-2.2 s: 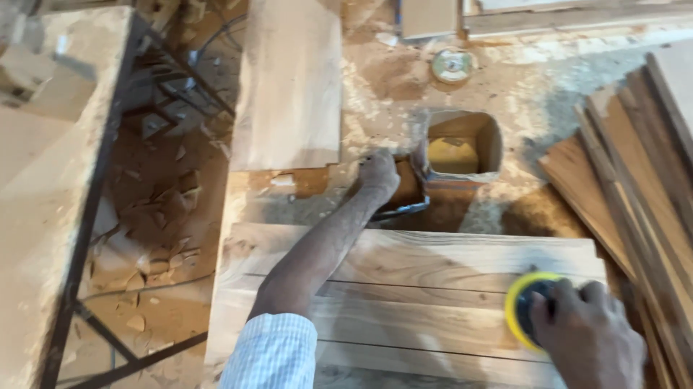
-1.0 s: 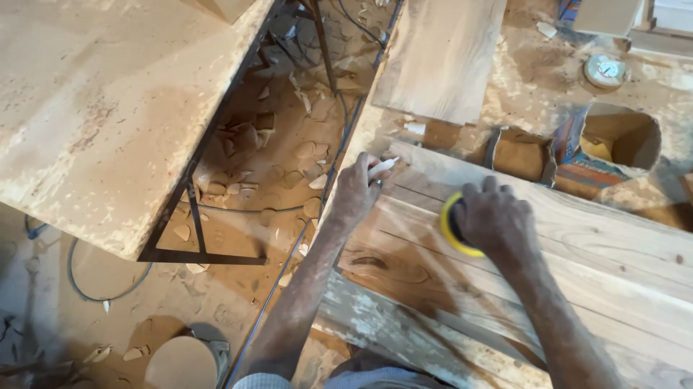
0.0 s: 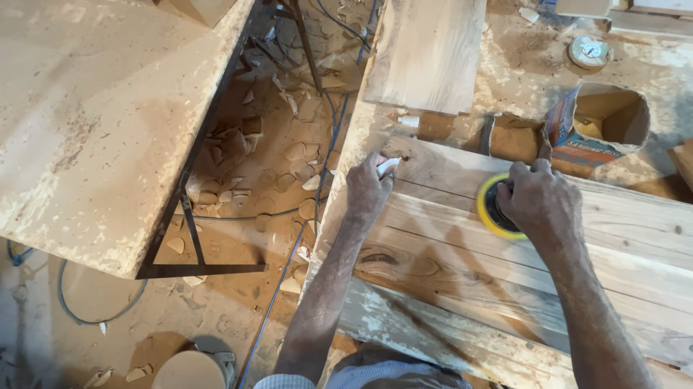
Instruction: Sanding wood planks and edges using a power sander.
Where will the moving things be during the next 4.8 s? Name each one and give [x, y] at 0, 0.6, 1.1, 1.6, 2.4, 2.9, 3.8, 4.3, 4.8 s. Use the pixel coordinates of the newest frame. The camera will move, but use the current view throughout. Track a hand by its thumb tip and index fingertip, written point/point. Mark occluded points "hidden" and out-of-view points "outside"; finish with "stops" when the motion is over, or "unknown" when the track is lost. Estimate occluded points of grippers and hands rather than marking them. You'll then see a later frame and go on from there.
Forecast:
power sander with yellow pad: [507, 205] [486, 201] [406, 157] [385, 124] [388, 146] [546, 163] [668, 300] outside outside
small white glue bottle: [387, 166] [386, 166] [363, 199] [358, 203] [347, 203] [448, 109] [498, 118] stops
knotted wooden panel: [528, 252] [528, 252] [528, 252] [528, 252] [528, 252] [528, 252] [530, 235] [591, 223] [498, 272]
left hand: [394, 169]/[386, 164] [393, 167]/[385, 163] [366, 203]/[364, 199] [358, 205]/[358, 198] [352, 200]/[357, 201] [447, 115]/[442, 110] [568, 180]/[532, 166] outside/[689, 210] [547, 313]/[575, 301]
right hand: [500, 184]/[518, 179] [478, 181]/[495, 176] [393, 142]/[398, 130] [368, 106]/[378, 99] [382, 121]/[379, 118] [556, 137]/[540, 127] [671, 283]/outside unknown

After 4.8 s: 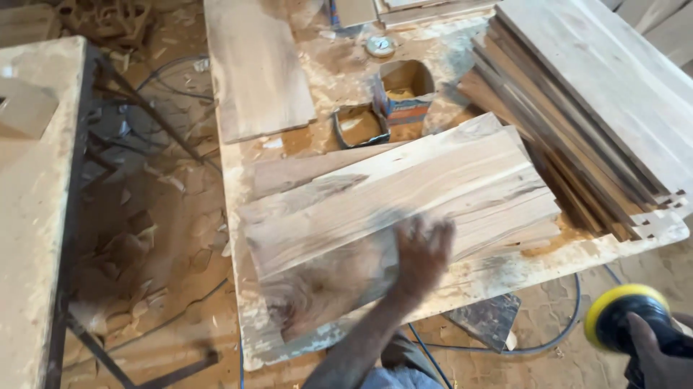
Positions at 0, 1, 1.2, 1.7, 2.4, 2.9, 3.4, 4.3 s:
power sander with yellow pad: [630, 321] [487, 130] [477, 110] [491, 120] [396, 115] [313, 133] [284, 152] [322, 137]
knotted wooden panel: [398, 221] [379, 197] [373, 203] [392, 187] [381, 158] stops
left hand: [435, 229]/[442, 208] [274, 201]/[225, 196] [245, 178]/[227, 196] [278, 173]/[244, 174] [281, 163]/[257, 162] [262, 139]/[254, 136] [300, 96]/[303, 102] [358, 75]/[351, 93]
right hand: [635, 319]/[649, 325] [481, 119]/[485, 116] [472, 98]/[476, 95] [486, 104]/[490, 101] [388, 100]/[387, 96] [300, 114]/[294, 113] [299, 121]/[306, 124] [302, 118]/[301, 102]

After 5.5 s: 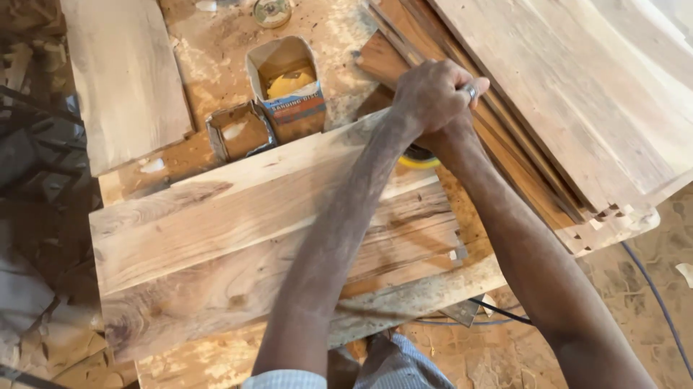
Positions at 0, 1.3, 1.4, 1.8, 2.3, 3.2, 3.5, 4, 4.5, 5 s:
power sander with yellow pad: [420, 149] [356, 187] [345, 190] [294, 206] [230, 222] [160, 263] [193, 245] [267, 228] [352, 192] [426, 196]
left hand: [481, 80]/[463, 106] [389, 123]/[392, 139] [373, 129]/[379, 141] [311, 149]/[317, 163] [225, 171]/[237, 182] [118, 222]/[135, 227] [166, 208]/[178, 215] [274, 179]/[280, 189] [385, 137]/[387, 149] [485, 150]/[480, 161]
right hand: [408, 104]/[418, 106] [329, 159]/[331, 137] [318, 166]/[321, 141] [275, 171]/[278, 147] [238, 179]/[241, 176] [212, 213]/[214, 193] [256, 219]/[261, 202] [269, 162]/[280, 148] [348, 143]/[363, 137] [426, 178]/[439, 171]

